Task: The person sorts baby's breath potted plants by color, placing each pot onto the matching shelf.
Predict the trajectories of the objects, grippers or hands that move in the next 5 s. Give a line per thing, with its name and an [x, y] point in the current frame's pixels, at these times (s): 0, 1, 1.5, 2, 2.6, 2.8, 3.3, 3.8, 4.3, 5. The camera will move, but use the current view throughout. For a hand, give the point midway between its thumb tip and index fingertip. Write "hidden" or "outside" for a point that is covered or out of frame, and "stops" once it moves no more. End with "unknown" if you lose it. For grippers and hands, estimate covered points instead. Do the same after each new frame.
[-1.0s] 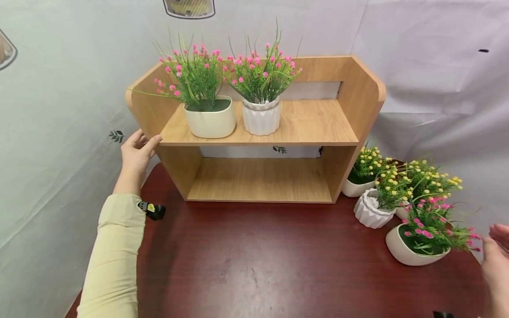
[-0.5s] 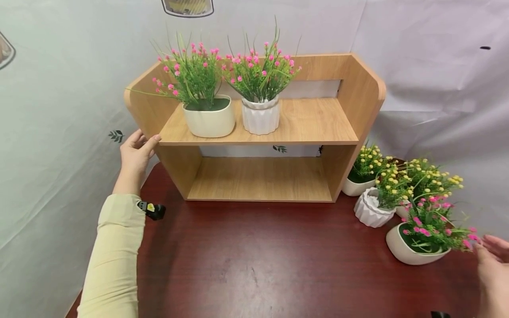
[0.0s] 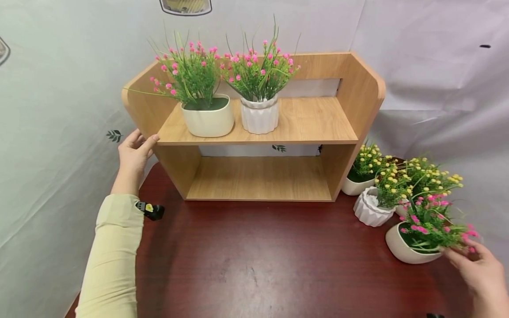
pink flowers in cream oval pot: [420, 237] hidden hidden hidden hidden [386, 226] [390, 213] [394, 198] [406, 177] [397, 154]

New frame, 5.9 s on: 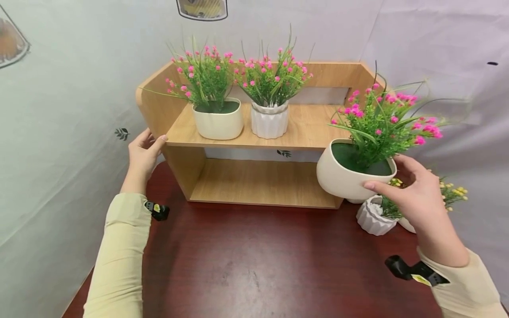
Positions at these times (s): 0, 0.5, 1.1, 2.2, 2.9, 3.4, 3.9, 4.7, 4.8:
pink flowers in cream oval pot: [363, 155] [349, 143] [336, 128] [324, 114] [318, 108] stops
right hand: [375, 172] [361, 158] [342, 138] [334, 120] [328, 113] [331, 122] [342, 146] [374, 172] [379, 175]

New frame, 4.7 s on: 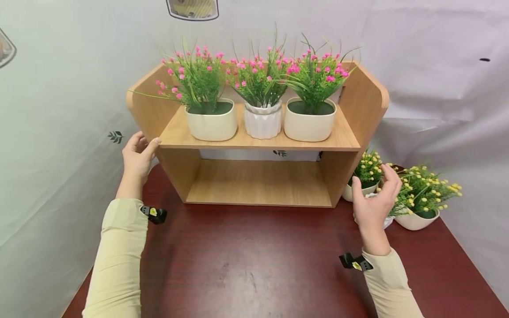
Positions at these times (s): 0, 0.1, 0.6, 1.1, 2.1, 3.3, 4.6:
yellow flowers in cream oval pot: [418, 202] [418, 202] [418, 202] [418, 202] [418, 202] [425, 205] [437, 194]
right hand: [368, 171] [374, 174] [401, 187] [431, 200] [441, 216] [428, 216] [444, 207]

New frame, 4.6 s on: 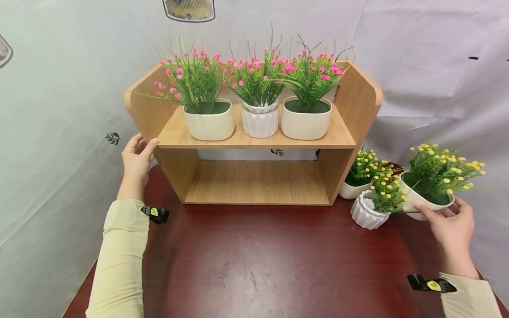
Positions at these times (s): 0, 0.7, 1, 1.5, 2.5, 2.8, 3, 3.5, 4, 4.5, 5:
yellow flowers in cream oval pot: [429, 187] [434, 177] [430, 175] [413, 174] [359, 188] [343, 193] [331, 195] [309, 203] [291, 204] [283, 200] [276, 195]
right hand: [438, 202] [450, 193] [447, 191] [428, 191] [370, 200] [355, 206] [345, 208] [320, 212] [300, 211] [292, 206] [285, 202]

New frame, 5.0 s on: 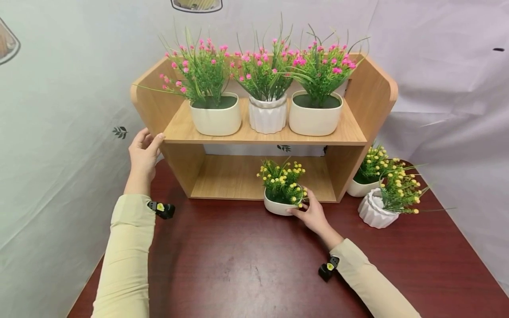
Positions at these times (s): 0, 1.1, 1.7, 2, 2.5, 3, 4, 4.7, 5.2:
yellow flowers in cream oval pot: [283, 193] [261, 185] [250, 181] [245, 179] [237, 177] [231, 175] stops
right hand: [292, 199] [271, 191] [259, 189] [254, 187] [247, 185] [241, 183] [269, 180] [304, 182] [331, 183]

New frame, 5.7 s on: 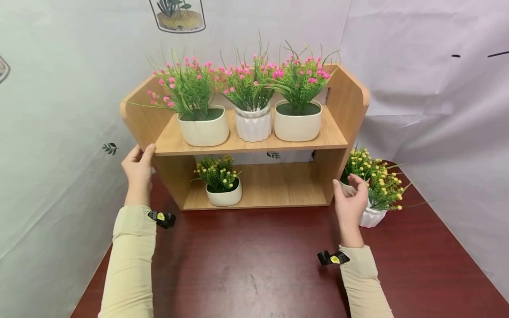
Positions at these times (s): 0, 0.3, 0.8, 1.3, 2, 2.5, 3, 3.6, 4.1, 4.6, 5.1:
yellow flowers in white ribbed pot: [375, 203] [375, 203] [375, 203] [375, 203] [375, 203] [371, 201] [371, 201] [370, 201] [364, 197] [352, 196] [336, 194]
right hand: [344, 178] [366, 174] [411, 178] [455, 200] [405, 205] [383, 206] [374, 202] [373, 204] [365, 201] [354, 199] [335, 196]

